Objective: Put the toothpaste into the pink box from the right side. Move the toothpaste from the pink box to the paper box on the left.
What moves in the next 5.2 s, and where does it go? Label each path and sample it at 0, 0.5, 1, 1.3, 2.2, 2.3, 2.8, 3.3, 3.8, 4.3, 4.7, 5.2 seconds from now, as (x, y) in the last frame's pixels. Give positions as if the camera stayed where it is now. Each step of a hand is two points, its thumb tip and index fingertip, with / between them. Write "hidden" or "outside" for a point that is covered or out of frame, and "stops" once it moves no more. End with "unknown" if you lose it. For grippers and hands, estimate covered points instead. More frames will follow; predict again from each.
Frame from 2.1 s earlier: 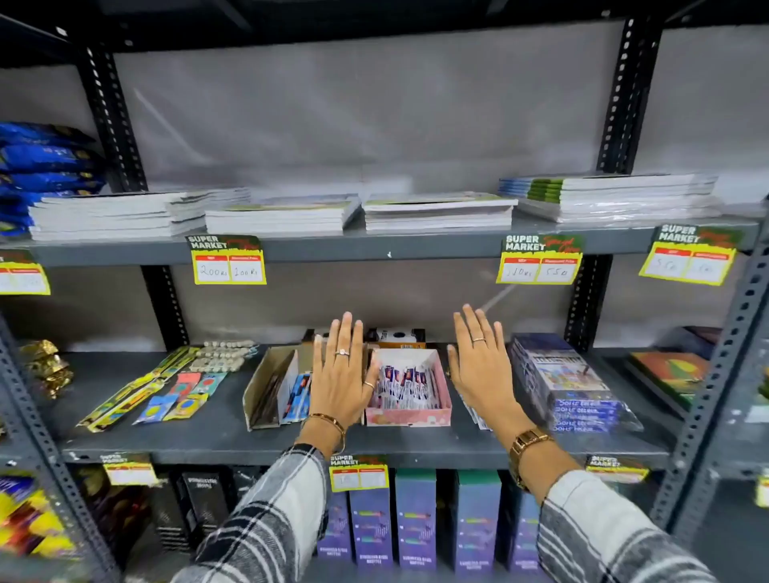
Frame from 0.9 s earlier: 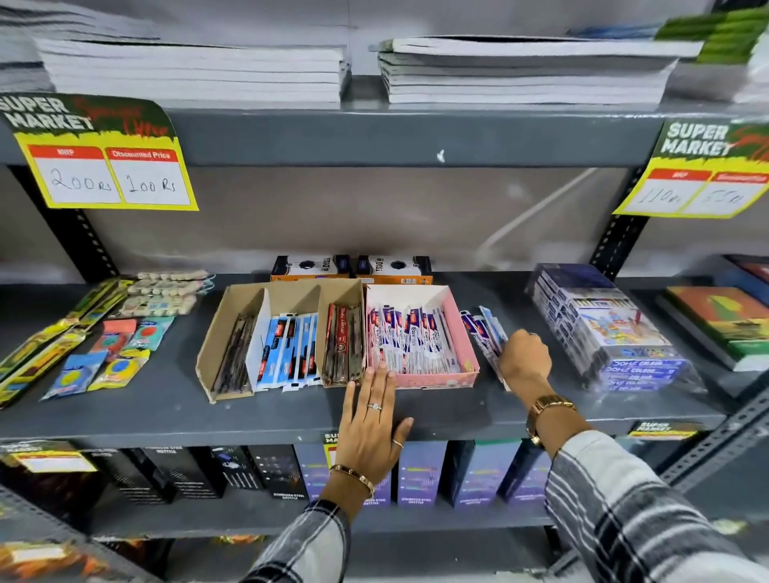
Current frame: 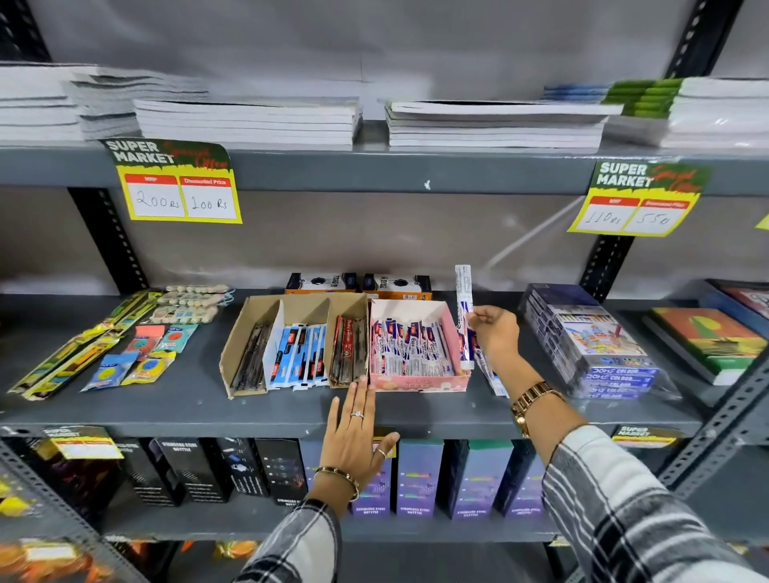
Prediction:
white toothpaste packet: (464, 316) (426, 331) (419, 348) (429, 348) hidden hidden hidden hidden hidden hidden hidden hidden
blue toothpaste packet: hidden (487, 355) (487, 355) (487, 355) (492, 351) (491, 350) (494, 326) (423, 319) (315, 338) (285, 354) (291, 352) hidden
left hand: (391, 411)/(361, 410) (386, 415)/(357, 397) (384, 417)/(359, 386) (387, 419)/(361, 380) (425, 445)/(398, 416) (427, 446)/(399, 418) (429, 444)/(404, 393) (389, 434)/(367, 392) (307, 431)/(279, 393) (286, 438)/(261, 403) (286, 462)/(262, 422) (300, 432)/(270, 397)
right hand: (473, 321)/(468, 316) (434, 333)/(434, 329) (415, 345)/(428, 342) (433, 329)/(437, 333) (492, 366)/(508, 365) (491, 366)/(507, 366) (497, 345)/(494, 341) (429, 346)/(432, 338) (322, 352)/(324, 341) (306, 346)/(305, 341) (309, 358)/(308, 349) (305, 335)/(303, 318)

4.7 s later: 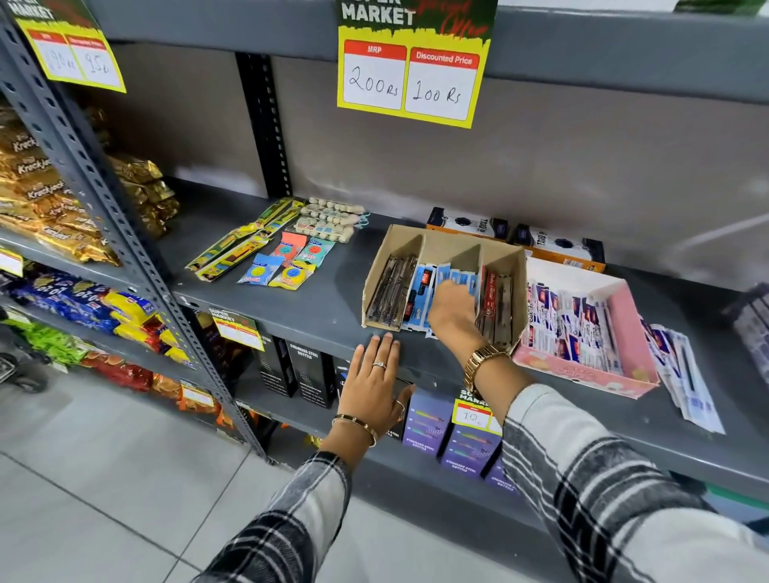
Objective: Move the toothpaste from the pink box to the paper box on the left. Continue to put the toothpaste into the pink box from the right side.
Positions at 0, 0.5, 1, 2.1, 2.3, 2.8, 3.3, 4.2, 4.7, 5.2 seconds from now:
blue toothpaste packet: (696, 380) (696, 380) (696, 380) (694, 362) (705, 358) (720, 308) (591, 285) (433, 292) hidden hidden
left hand: (406, 405)/(388, 359) (427, 381)/(402, 337) (530, 420)/(516, 367) (579, 434)/(570, 378) (581, 435)/(571, 378) (575, 437)/(572, 378) (507, 415)/(498, 363) (416, 412)/(405, 364) (418, 410)/(402, 362) (498, 409)/(483, 358)
right hand: (449, 307)/(448, 296) (455, 282)/(454, 262) (623, 324)/(628, 308) (711, 395)/(716, 387) (726, 396)/(729, 391) (737, 369)/(726, 344) (601, 320)/(597, 310) (448, 285)/(441, 285) (454, 278)/(445, 276) (592, 315)/(578, 293)

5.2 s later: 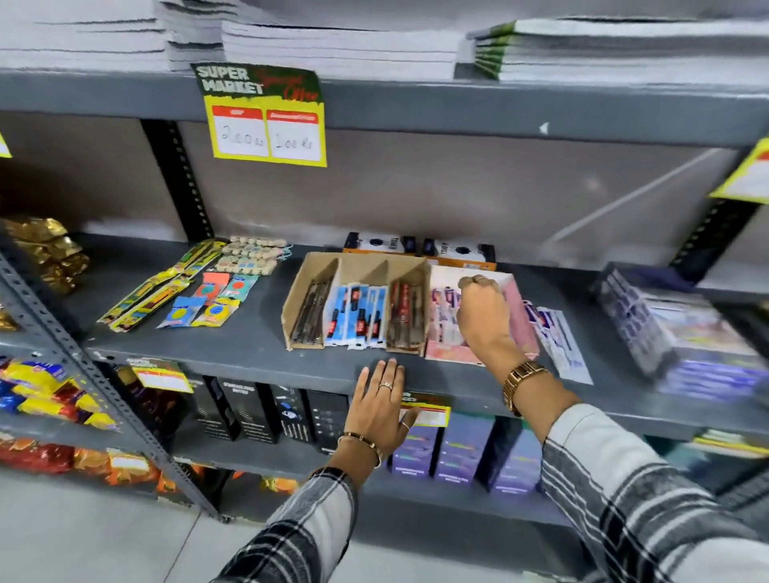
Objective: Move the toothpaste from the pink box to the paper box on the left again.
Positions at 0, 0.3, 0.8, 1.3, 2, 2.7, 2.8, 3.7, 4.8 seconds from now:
blue toothpaste packet: (570, 345) (570, 345) (570, 345) (571, 325) (548, 301) (465, 292) (432, 284) (352, 310) hidden
left hand: (416, 401)/(398, 358) (470, 405)/(457, 360) (481, 427)/(466, 381) (483, 430)/(466, 385) (490, 413)/(472, 365) (408, 402)/(392, 357) (386, 399)/(368, 355) (363, 422)/(342, 374) (396, 408)/(361, 358)
right hand: (477, 305)/(465, 289) (555, 332)/(548, 321) (567, 353)/(578, 350) (579, 350)/(585, 341) (568, 331)/(556, 325) (475, 311)/(466, 311) (443, 303)/(435, 304) (362, 296)/(361, 296) (417, 298)/(411, 283)

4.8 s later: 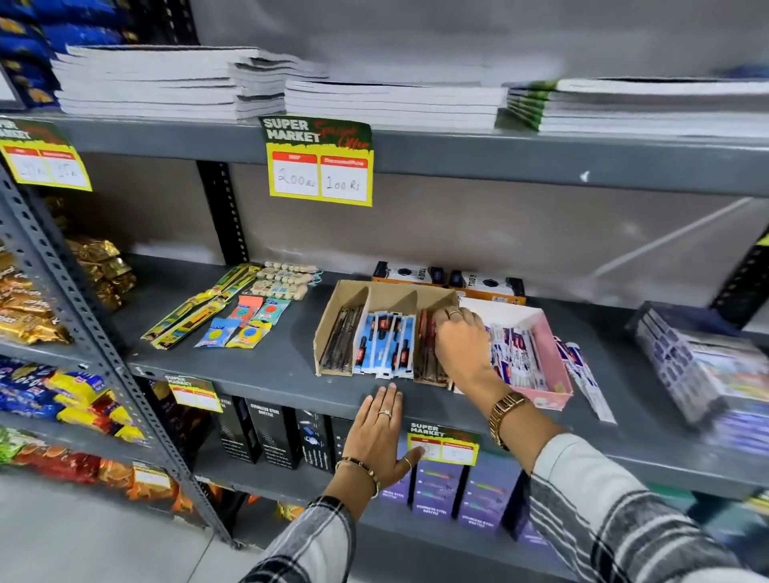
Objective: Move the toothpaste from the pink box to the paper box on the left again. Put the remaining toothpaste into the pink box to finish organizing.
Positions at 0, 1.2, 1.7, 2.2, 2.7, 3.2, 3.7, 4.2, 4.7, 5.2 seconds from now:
white toothpaste packet: (590, 380) (581, 372) (603, 378) (601, 350) (560, 339) (515, 351) (514, 355) hidden hidden hidden
left hand: (423, 442)/(389, 388) (519, 493)/(494, 430) (522, 471)/(503, 406) (523, 468)/(503, 402) (517, 466)/(499, 404) (516, 484)/(489, 422) (521, 495)/(493, 433) (518, 484)/(492, 418) (520, 473)/(503, 404) (520, 481)/(498, 412)
right hand: (448, 330)/(441, 314) (603, 399)/(613, 390) (594, 399)/(617, 404) (597, 368)/(598, 376) (566, 355)/(562, 364) (525, 359)/(530, 357) (530, 345)/(530, 351) (591, 378)/(599, 382) (607, 395)/(612, 392) (590, 397)/(608, 399)

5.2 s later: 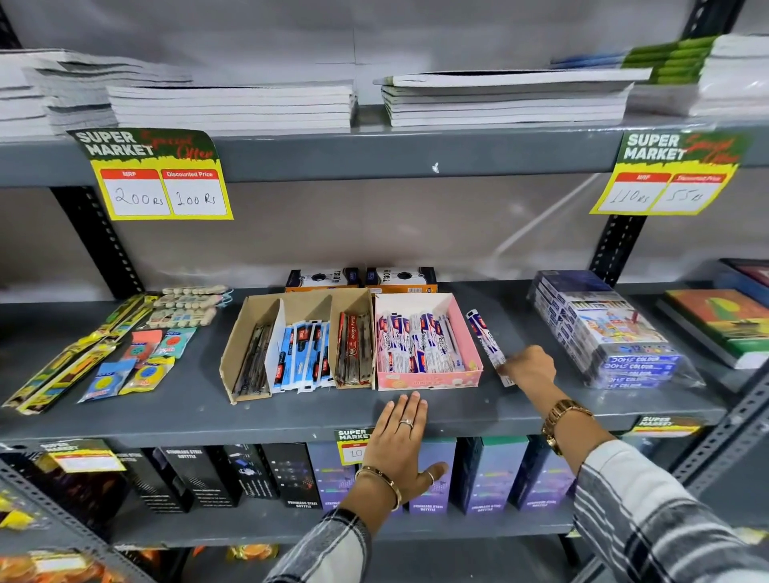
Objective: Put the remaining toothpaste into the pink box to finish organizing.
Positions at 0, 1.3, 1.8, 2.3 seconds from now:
white toothpaste packet: (490, 346) (440, 339) (441, 343) hidden
left hand: (448, 463)/(421, 400) (444, 459)/(422, 392) (445, 460)/(422, 393) (442, 399)/(421, 349)
right hand: (502, 368)/(517, 366) (441, 347)/(450, 343) (447, 343)/(456, 343) (472, 325)/(471, 313)

